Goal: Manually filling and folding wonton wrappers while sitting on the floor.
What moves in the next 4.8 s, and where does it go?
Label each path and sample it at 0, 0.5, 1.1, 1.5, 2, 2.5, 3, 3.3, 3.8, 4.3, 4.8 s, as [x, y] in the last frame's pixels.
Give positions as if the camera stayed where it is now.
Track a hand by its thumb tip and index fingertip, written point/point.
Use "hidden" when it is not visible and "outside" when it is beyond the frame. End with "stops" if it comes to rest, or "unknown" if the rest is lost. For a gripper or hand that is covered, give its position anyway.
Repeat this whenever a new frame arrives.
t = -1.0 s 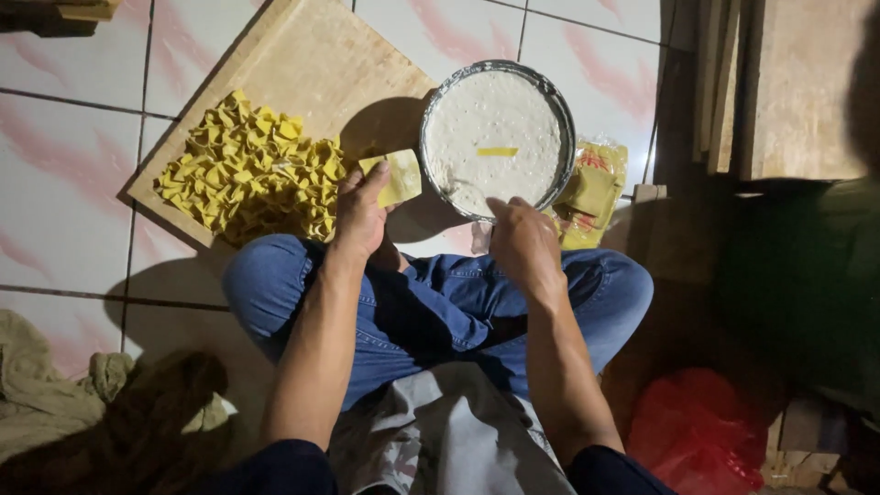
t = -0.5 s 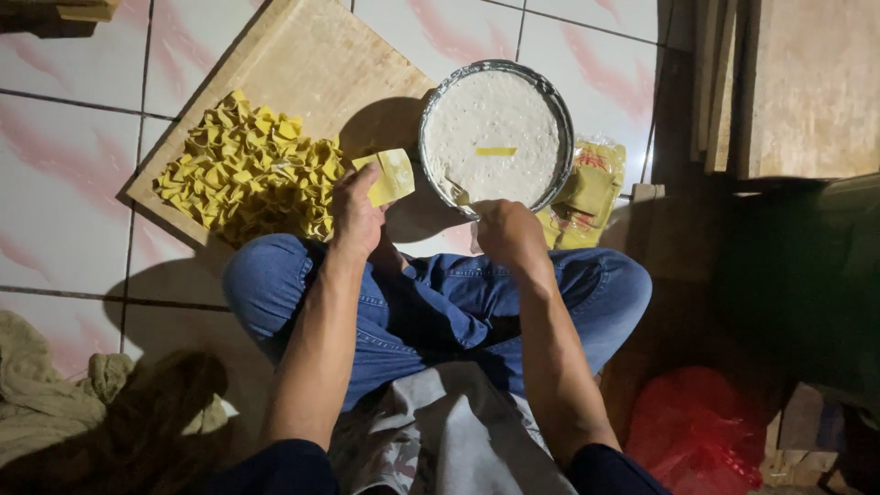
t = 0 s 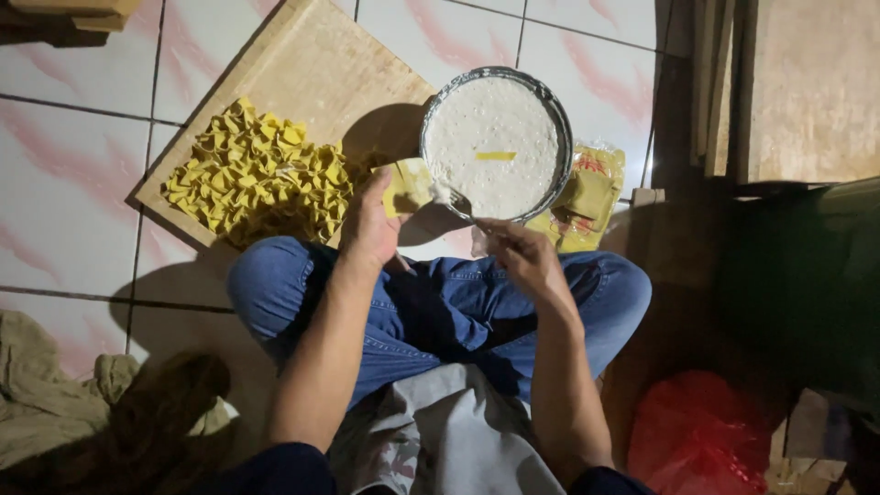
yellow wonton wrapper: [407, 186] [429, 195] [433, 210] [442, 219] [439, 213] [440, 215] [441, 219] [445, 229] [460, 238] [440, 218] [448, 205]
metal fork: [465, 210] [456, 218] [484, 224] [481, 224] [477, 232] [481, 242] [503, 233] [521, 221] [497, 226] [533, 208] [451, 237]
left hand: [391, 165]/[397, 170] [399, 173]/[414, 168] [420, 177]/[425, 192] [429, 185]/[420, 203] [418, 187]/[416, 199] [406, 198]/[415, 197] [425, 190]/[434, 204] [443, 193]/[452, 197] [453, 220]/[453, 244] [439, 192]/[446, 195] [423, 180]/[434, 172]
right hand: [497, 252]/[478, 224] [479, 252]/[473, 232] [526, 252]/[507, 244] [517, 247]/[498, 242] [503, 260]/[487, 250] [510, 269]/[497, 260] [536, 262]/[532, 256] [577, 236]/[561, 233] [528, 221]/[520, 227] [549, 236]/[537, 215] [476, 270]/[457, 241]

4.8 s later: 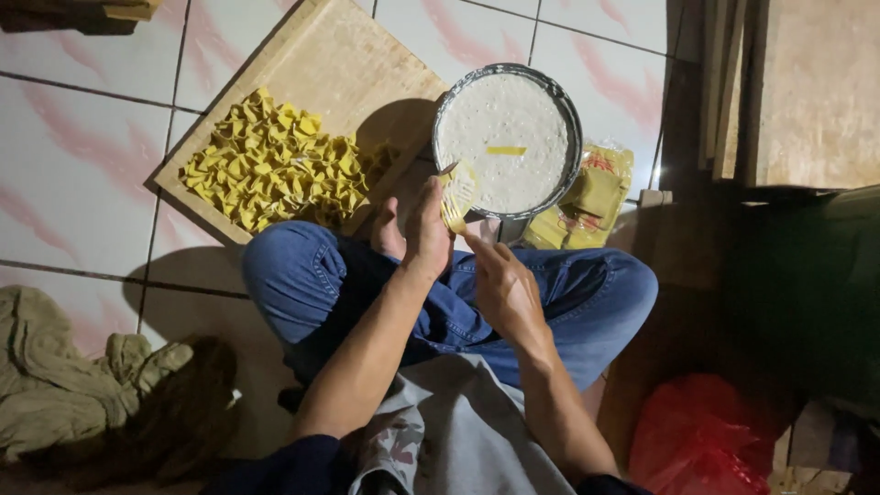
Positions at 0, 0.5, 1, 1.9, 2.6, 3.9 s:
yellow wonton wrapper: [458, 195] [462, 196] [453, 199] [443, 222] [442, 210] [493, 239]
metal fork: [461, 227] [482, 232] [462, 242] [485, 235] [521, 231] [559, 231]
left hand: [435, 169]/[445, 163] [444, 174]/[449, 170] [428, 167]/[449, 162] [428, 192]/[424, 202] [423, 188]/[438, 181] [476, 257]/[477, 229]
right hand: [484, 260]/[466, 231] [501, 266]/[482, 242] [486, 270]/[466, 250] [522, 259]/[510, 252] [521, 262]/[527, 252] [507, 241]/[511, 236]

